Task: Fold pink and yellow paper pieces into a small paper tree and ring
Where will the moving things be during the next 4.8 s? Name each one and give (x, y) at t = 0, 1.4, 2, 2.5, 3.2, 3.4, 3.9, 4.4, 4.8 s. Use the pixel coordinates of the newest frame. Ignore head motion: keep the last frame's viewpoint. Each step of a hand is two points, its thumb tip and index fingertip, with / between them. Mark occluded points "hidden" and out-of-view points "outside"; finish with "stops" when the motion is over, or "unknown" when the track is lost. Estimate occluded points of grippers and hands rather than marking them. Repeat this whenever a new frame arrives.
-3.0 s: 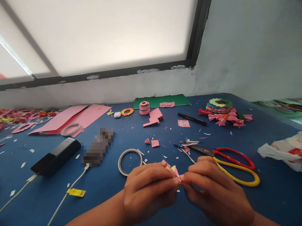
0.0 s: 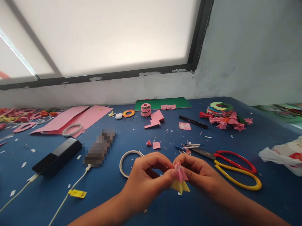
pink and yellow folded paper tree: (180, 179) (173, 163) (173, 164) (177, 168) (177, 169) (176, 169) (176, 169) (177, 171) (178, 172)
left hand: (181, 170)/(177, 175) (170, 170)/(172, 167) (168, 166)/(170, 164) (172, 169)/(175, 168) (173, 172)/(175, 168) (173, 173)/(175, 170) (171, 175)/(174, 170) (171, 177)/(175, 174) (169, 175)/(175, 173)
right hand: (177, 169)/(176, 175) (172, 170)/(165, 162) (172, 170)/(164, 162) (177, 168)/(165, 159) (176, 170)/(163, 162) (178, 171)/(164, 163) (177, 173)/(163, 166) (178, 171)/(164, 167) (178, 173)/(164, 168)

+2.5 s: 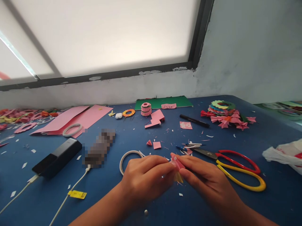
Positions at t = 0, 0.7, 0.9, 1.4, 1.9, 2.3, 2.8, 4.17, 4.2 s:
pink and yellow folded paper tree: (178, 169) (178, 170) (177, 171) (176, 170) (178, 173) (179, 174) (180, 173) (181, 180) (181, 180)
left hand: (173, 170)/(176, 169) (174, 173)/(176, 169) (174, 174)/(176, 172) (172, 176)/(174, 172) (171, 179)/(176, 176) (169, 177)/(175, 175) (169, 175)/(174, 172) (177, 180)/(176, 174) (178, 180)/(176, 174)
right hand: (178, 169)/(165, 160) (177, 172)/(163, 163) (179, 172)/(165, 164) (178, 175)/(164, 167) (179, 172)/(165, 168) (179, 174)/(164, 170) (180, 174)/(165, 167) (181, 181)/(167, 165) (180, 182)/(167, 165)

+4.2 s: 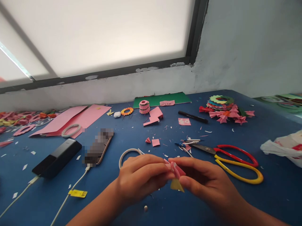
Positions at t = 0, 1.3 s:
pink and yellow folded paper tree: (177, 176) (171, 170)
left hand: (174, 176)/(172, 170) (167, 162)/(170, 163)
right hand: (177, 178)/(164, 162) (171, 174)/(163, 159)

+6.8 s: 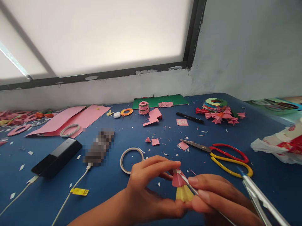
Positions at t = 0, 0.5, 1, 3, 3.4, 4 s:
pink and yellow folded paper tree: (182, 186) (181, 185) (179, 176) (172, 148) (178, 143) (177, 152)
left hand: (195, 204)/(188, 166) (193, 204)/(188, 164) (192, 196)/(182, 158) unknown

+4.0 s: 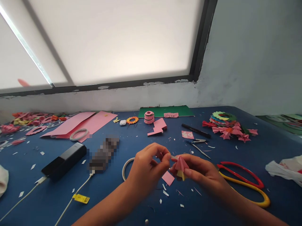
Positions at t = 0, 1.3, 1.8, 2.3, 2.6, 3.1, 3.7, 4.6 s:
pink and yellow folded paper tree: (181, 167) (175, 165) (177, 163) (179, 167) (183, 163) (180, 166) stops
left hand: (167, 154)/(169, 160) (170, 166)/(175, 166) (172, 167)/(176, 164) (170, 169)/(178, 170) (172, 174)/(187, 173) (180, 166)/(177, 159) (178, 170)/(181, 165) (175, 167)/(176, 168)
right hand: (181, 168)/(172, 165) (176, 170)/(174, 167) (179, 167)/(177, 165) (181, 170)/(179, 169) (181, 172)/(179, 170) (180, 173)/(181, 167) (182, 166)/(181, 170) (183, 167)/(182, 172)

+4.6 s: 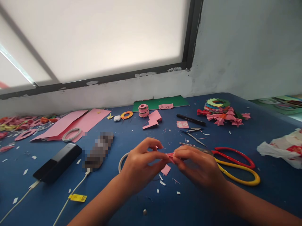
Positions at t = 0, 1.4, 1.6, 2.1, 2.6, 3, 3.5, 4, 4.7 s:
pink and yellow folded paper tree: (172, 158) (173, 155) (173, 155) (173, 157) (173, 154) (177, 143) (172, 146) (179, 145) (179, 151)
small pink folded paper cone: (146, 144) (146, 144) (146, 144) (146, 144) (146, 144) (149, 144) (154, 143) (158, 143) (167, 150)
left hand: (168, 159)/(169, 160) (166, 153)/(168, 154) (166, 156)/(169, 155) (168, 168)/(173, 169) (165, 158)/(169, 157) (148, 138)/(151, 139) (144, 147)/(151, 148) (158, 142)/(158, 143) (167, 153)/(167, 151)
right hand: (176, 158)/(174, 163) (171, 160)/(172, 158) (172, 158)/(174, 159) (172, 162)/(174, 161) (173, 158)/(173, 157) (175, 146)/(176, 143) (171, 148)/(169, 144) (177, 151)/(175, 145) (179, 155)/(174, 150)

